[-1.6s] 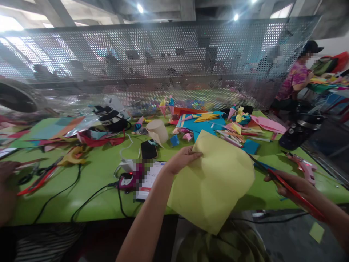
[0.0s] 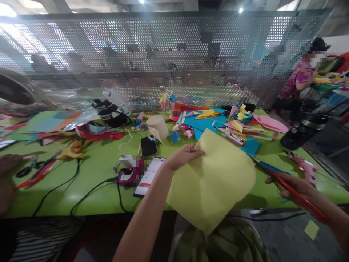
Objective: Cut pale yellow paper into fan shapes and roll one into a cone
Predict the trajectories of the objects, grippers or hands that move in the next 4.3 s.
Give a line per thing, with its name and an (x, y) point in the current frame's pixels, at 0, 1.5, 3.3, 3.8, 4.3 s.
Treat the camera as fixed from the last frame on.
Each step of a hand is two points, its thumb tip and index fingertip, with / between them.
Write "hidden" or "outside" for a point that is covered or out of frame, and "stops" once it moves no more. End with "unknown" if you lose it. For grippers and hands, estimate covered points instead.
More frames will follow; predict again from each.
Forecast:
red-handled scissors: (282, 183) (281, 184) (278, 184) (276, 182) (274, 181)

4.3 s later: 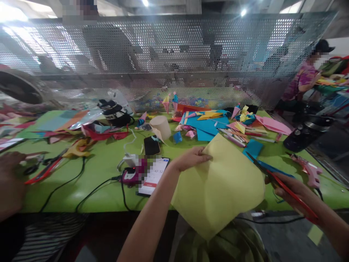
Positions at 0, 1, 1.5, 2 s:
pale yellow paper sheet: (218, 185) (217, 165) stops
red-handled scissors: (277, 183) (265, 157) (268, 159) hidden
left hand: (215, 158)/(216, 156) (245, 206)/(246, 194) (215, 190)/(223, 188) (208, 177)/(215, 176)
right hand: (272, 188)/(265, 181) (250, 160)/(256, 152) (252, 161)/(255, 158) unknown

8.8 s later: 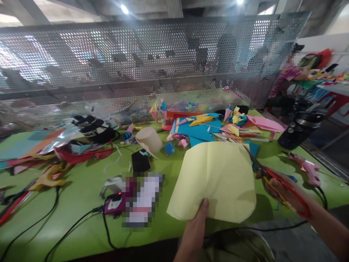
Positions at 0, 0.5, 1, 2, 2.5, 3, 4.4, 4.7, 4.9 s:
pale yellow paper sheet: hidden hidden (214, 183) (212, 188) (210, 186) (210, 189) (212, 192) (212, 192) (212, 195)
red-handled scissors: (272, 180) (275, 180) (275, 182) (279, 185) (281, 187) (280, 189) (283, 194) stops
right hand: (269, 179)/(258, 177) (268, 181)/(261, 178) (273, 186)/(262, 180) (273, 187)/(266, 186) (274, 190)/(268, 190) (278, 198)/(264, 190) (276, 197)/(268, 196) stops

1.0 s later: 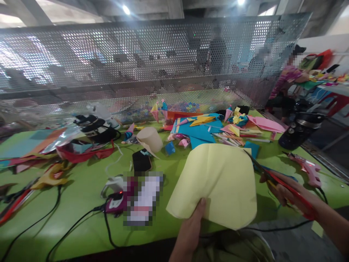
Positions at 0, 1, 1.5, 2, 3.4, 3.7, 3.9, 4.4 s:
pale yellow paper sheet: (215, 183) (212, 188) (210, 185) (211, 188) (213, 191) (212, 192) (212, 195) (216, 202)
red-handled scissors: (275, 182) (280, 185) (282, 187) (280, 190) (283, 194) (282, 194) (282, 194) (273, 178)
left hand: (201, 198)/(200, 196) (197, 199)/(196, 196) (196, 198)/(195, 191) (195, 197)/(195, 192) (195, 201)/(195, 196) (195, 201)/(195, 197) (195, 201)/(195, 196) (199, 208)/(201, 201)
right hand: (273, 186)/(263, 181) (274, 187)/(266, 187) (274, 191)/(268, 190) (279, 198)/(264, 190) (276, 198)/(269, 196) (275, 198)/(269, 196) (273, 198)/(270, 196) (268, 181)/(261, 171)

